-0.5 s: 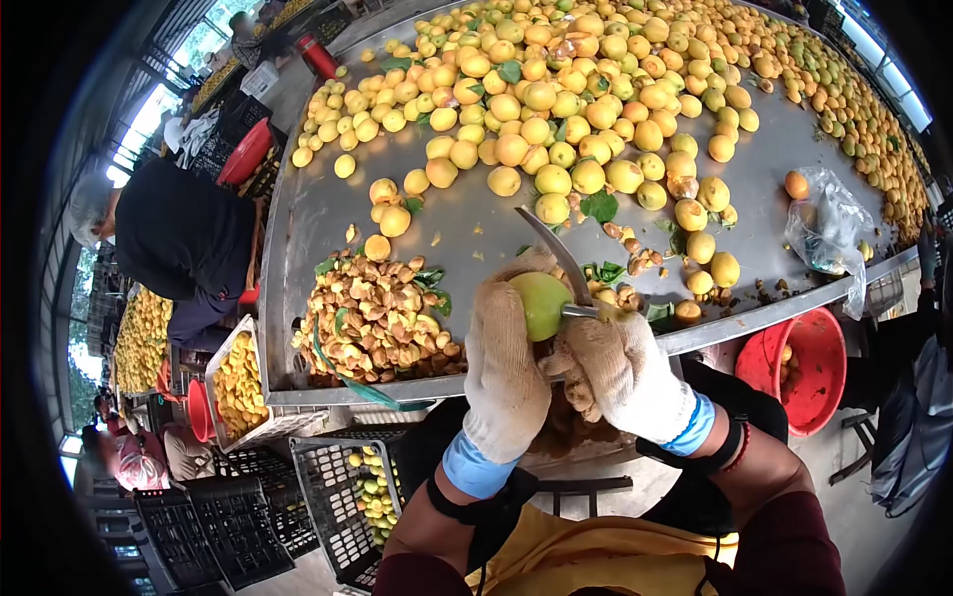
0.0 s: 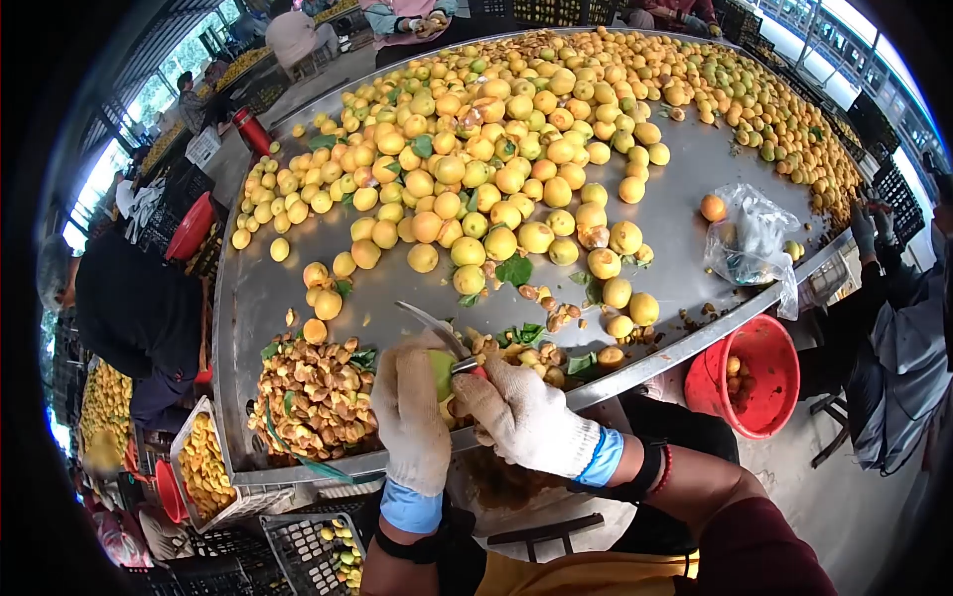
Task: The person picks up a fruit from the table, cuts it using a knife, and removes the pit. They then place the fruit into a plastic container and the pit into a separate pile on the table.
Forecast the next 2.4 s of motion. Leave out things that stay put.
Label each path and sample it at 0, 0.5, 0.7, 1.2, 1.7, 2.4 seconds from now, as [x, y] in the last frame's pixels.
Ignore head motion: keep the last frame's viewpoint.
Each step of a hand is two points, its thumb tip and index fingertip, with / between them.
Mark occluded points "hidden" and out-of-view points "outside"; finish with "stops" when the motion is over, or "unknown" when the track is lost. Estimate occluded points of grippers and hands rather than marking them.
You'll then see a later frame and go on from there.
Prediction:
green plum fruit: [439, 374] [420, 370] [410, 371] [410, 390] [409, 399] [419, 368]
curved knife with red handle: [460, 353] [490, 352] [486, 379] [466, 405] [462, 417] [445, 383]
left hand: [416, 352]/[437, 339] [384, 348]/[433, 323] [367, 355]/[420, 318] [341, 359]/[422, 344] [336, 355]/[427, 370] [384, 358]/[422, 326]
right hand: [462, 390]/[465, 387] [484, 409]/[464, 387] [485, 411]/[474, 420] [470, 430]/[477, 411] [473, 438]/[502, 425] [440, 414]/[455, 440]

